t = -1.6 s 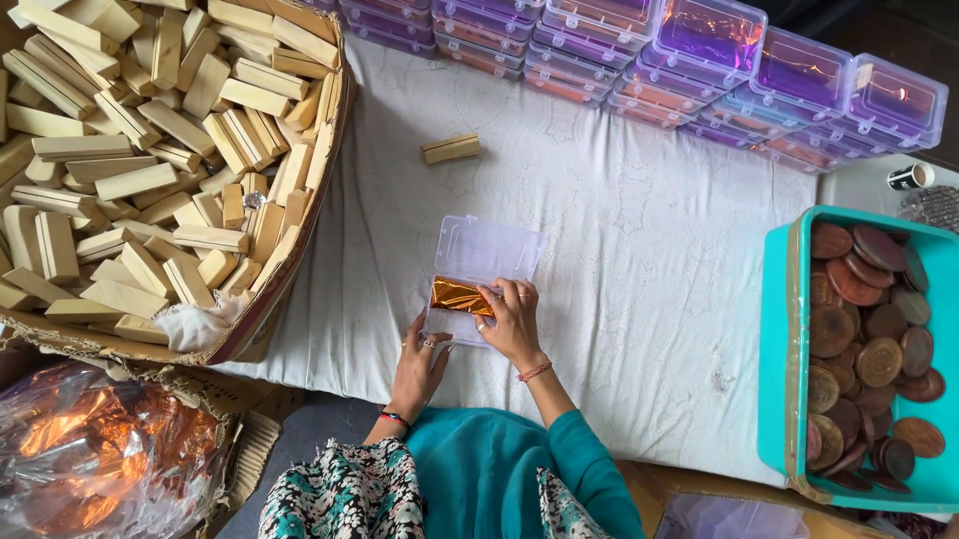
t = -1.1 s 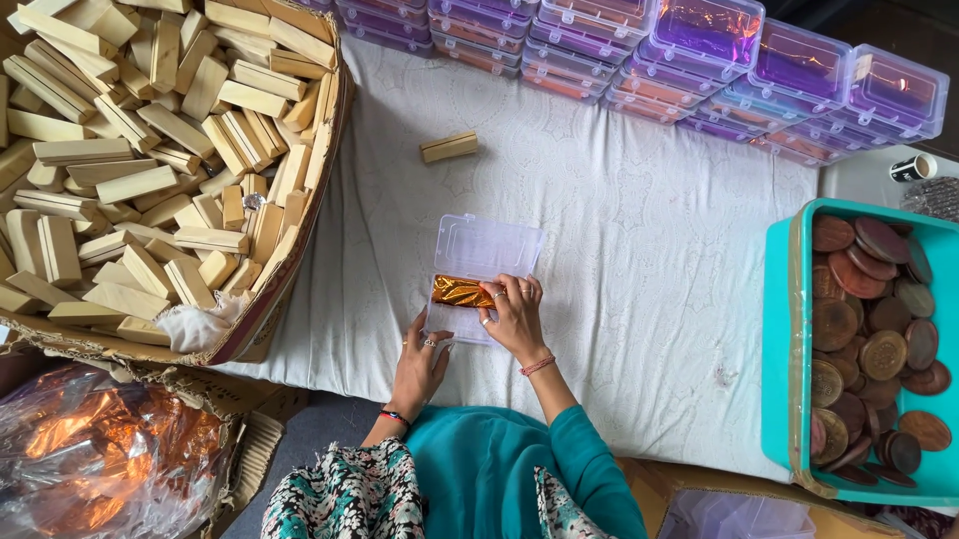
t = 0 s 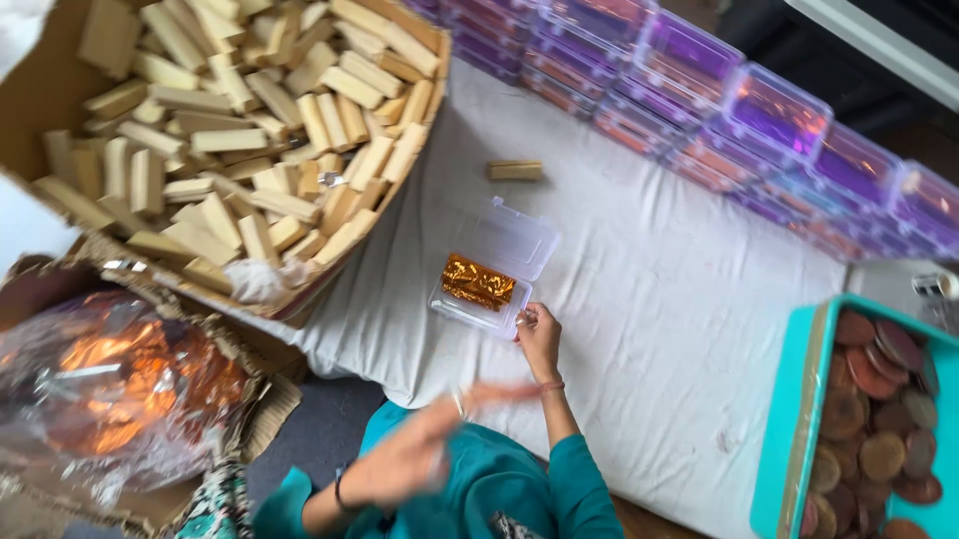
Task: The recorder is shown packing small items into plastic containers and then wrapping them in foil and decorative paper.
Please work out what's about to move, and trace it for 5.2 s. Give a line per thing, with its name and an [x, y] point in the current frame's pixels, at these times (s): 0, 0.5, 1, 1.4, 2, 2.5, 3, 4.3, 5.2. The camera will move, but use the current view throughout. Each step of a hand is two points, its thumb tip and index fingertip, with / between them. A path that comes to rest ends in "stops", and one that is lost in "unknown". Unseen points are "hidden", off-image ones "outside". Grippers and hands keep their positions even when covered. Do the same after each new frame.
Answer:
clear plastic hinged box: [491, 280] [445, 228] stops
magenta and silver foil sheet: [330, 178] [330, 178] [330, 178] [335, 175] [344, 169] [352, 162] [502, 214] [551, 294] [546, 285]
right hand: [518, 312]/[520, 309] [466, 285]/[470, 275] [495, 291]/[483, 289] [492, 318]/[484, 314] [509, 330]/[497, 330] [509, 337]/[498, 336] [567, 321]/[549, 311] [573, 299]/[571, 306] [587, 295]/[581, 301]

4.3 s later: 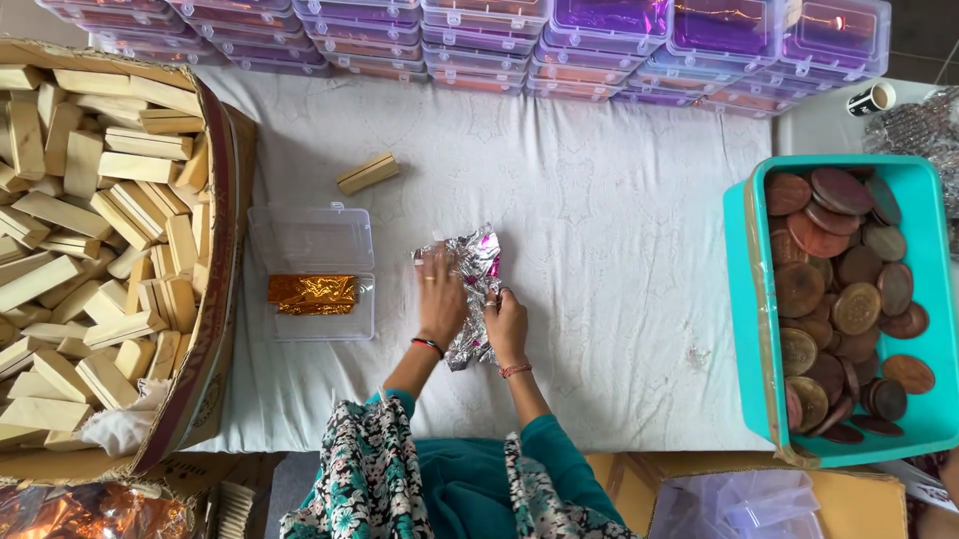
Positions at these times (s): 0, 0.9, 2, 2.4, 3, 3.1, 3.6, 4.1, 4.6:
grooved wooden block: [367, 172] [367, 172] [355, 174] [443, 251] [457, 252] [462, 251] [446, 271] [450, 273] [455, 273]
magenta and silver foil sheet: [468, 293] [457, 288] [451, 282] [450, 303] stops
left hand: [461, 289]/[453, 265] [479, 294]/[464, 256] [474, 303]/[465, 277] [475, 299]/[461, 276] [474, 306]/[472, 276] [474, 309]/[473, 277] [442, 318]/[427, 289] [435, 289]/[434, 263] [437, 287]/[435, 263]
right hand: [490, 292]/[492, 298] [504, 281]/[501, 288] [374, 180]/[351, 153] [453, 260]/[449, 240] [465, 260]/[465, 239] [466, 258]/[466, 242] [457, 281]/[449, 258] [462, 290]/[458, 261] [467, 287]/[464, 265]

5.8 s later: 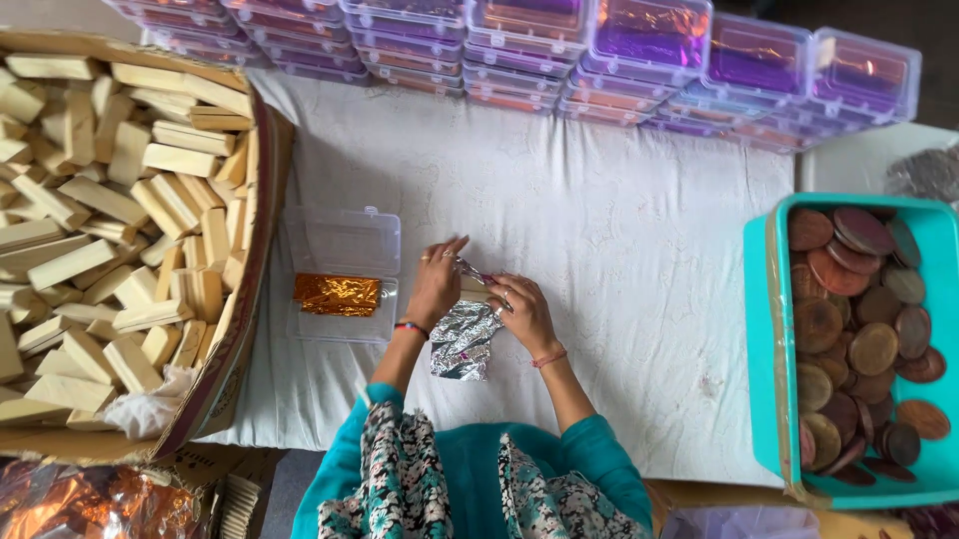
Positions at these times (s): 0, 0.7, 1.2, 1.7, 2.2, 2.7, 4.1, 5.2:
magenta and silver foil sheet: [466, 319] [467, 320] [475, 312] [471, 296] [477, 300] [482, 272] [479, 296] [473, 320]
left hand: [455, 265]/[462, 237] [475, 296]/[482, 265] [473, 301]/[482, 279] [436, 327]/[451, 299] [456, 309]/[463, 285] [470, 275]/[456, 267] [472, 307]/[469, 302] [461, 327]/[462, 309]
right hand: [491, 302]/[490, 287] [495, 302]/[491, 292] [495, 298]/[494, 282] [497, 298]/[493, 286] [499, 301]/[494, 288] [490, 290]/[501, 288] [486, 312]/[499, 294] [480, 335]/[482, 313]

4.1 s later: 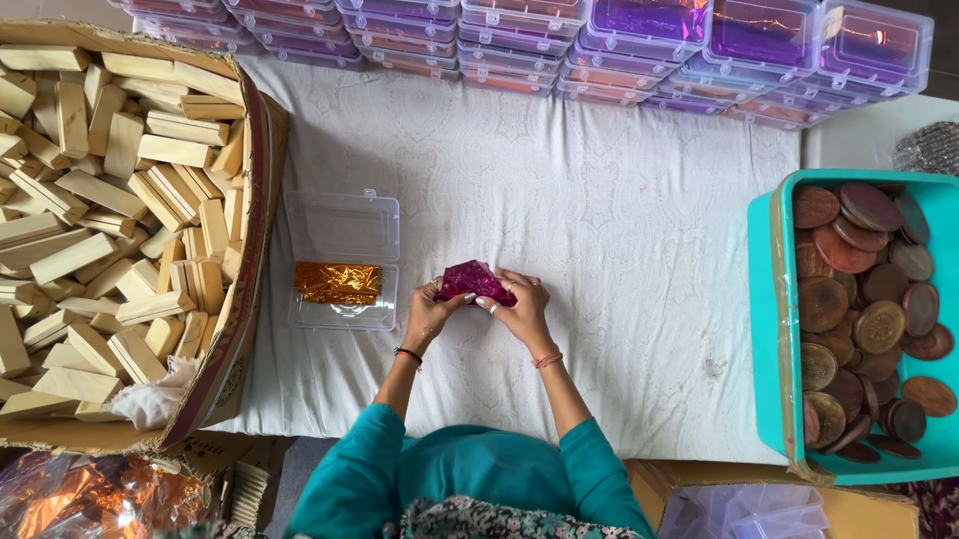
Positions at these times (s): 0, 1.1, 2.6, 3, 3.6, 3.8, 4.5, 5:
clear plastic hinged box: [345, 268] [345, 268] [345, 268] [345, 268] [345, 268] [345, 268] [343, 269] [345, 297]
magenta and silver foil sheet: [475, 283] [470, 307] [455, 343] [455, 332] [334, 314] [333, 310] [334, 306] [342, 310]
left hand: [469, 295]/[465, 290] [457, 315]/[459, 297] [413, 392]/[392, 361] [334, 446]/[315, 421] [295, 361]/[284, 340] [296, 345]/[284, 327] [312, 326]/[287, 306] [332, 332]/[313, 310]
right hand: [482, 300]/[495, 281] [476, 323]/[479, 301] [465, 360]/[464, 336] [458, 354]/[461, 327] [351, 327]/[347, 304] [350, 323]/[347, 299] [347, 303]/[360, 280] [404, 251]/[396, 244]

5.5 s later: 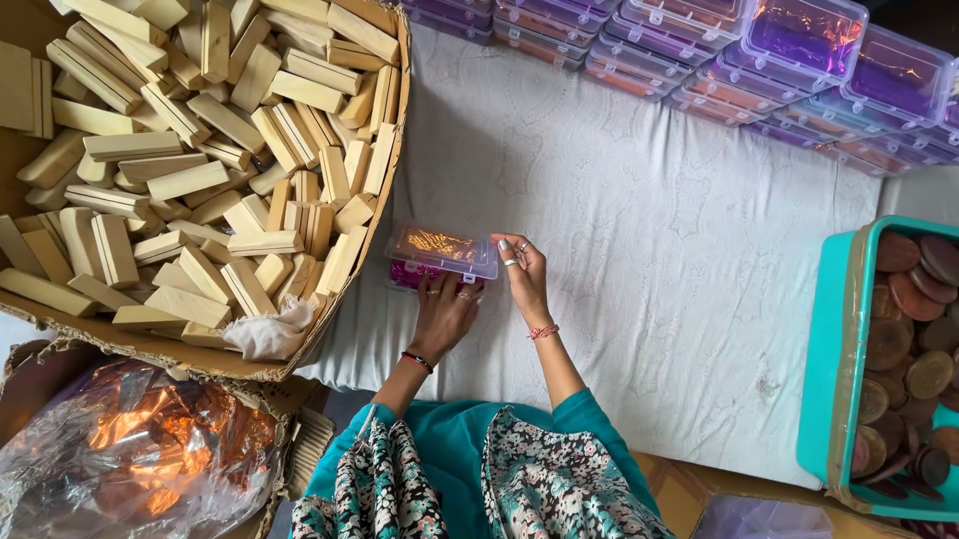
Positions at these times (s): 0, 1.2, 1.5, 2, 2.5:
clear plastic hinged box: [442, 260] [445, 263] [485, 275] [564, 289] [549, 276]
orange foil-wrapped block: [439, 244] [442, 246] [478, 257] [560, 270] [544, 256]
magenta and silver foil sheet: [424, 274] [440, 272] [480, 283] [554, 298] [542, 286]
left hand: [473, 304]/[475, 282] [410, 285]/[393, 269] [445, 302]/[433, 289] [515, 312]/[499, 288] [516, 301]/[491, 271]
right hand: [503, 242]/[492, 238] [480, 297]/[492, 272] [514, 309]/[530, 279] [588, 330]/[611, 298] [595, 296]/[594, 277]

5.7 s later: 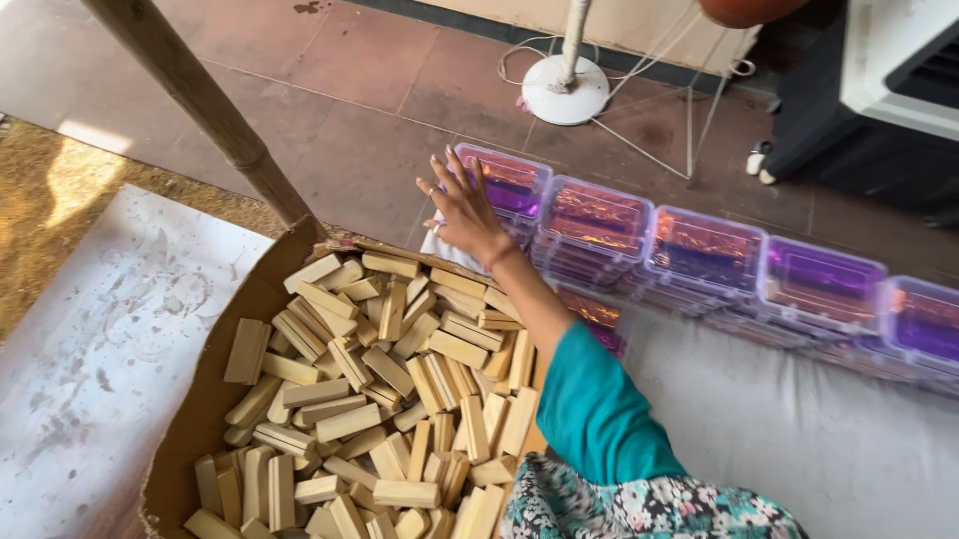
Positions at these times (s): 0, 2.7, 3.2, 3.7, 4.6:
left hand: outside/[492, 514] [404, 381]/[381, 379] [576, 518]/[566, 497] [518, 445]/[505, 436] [461, 378]/[458, 371]

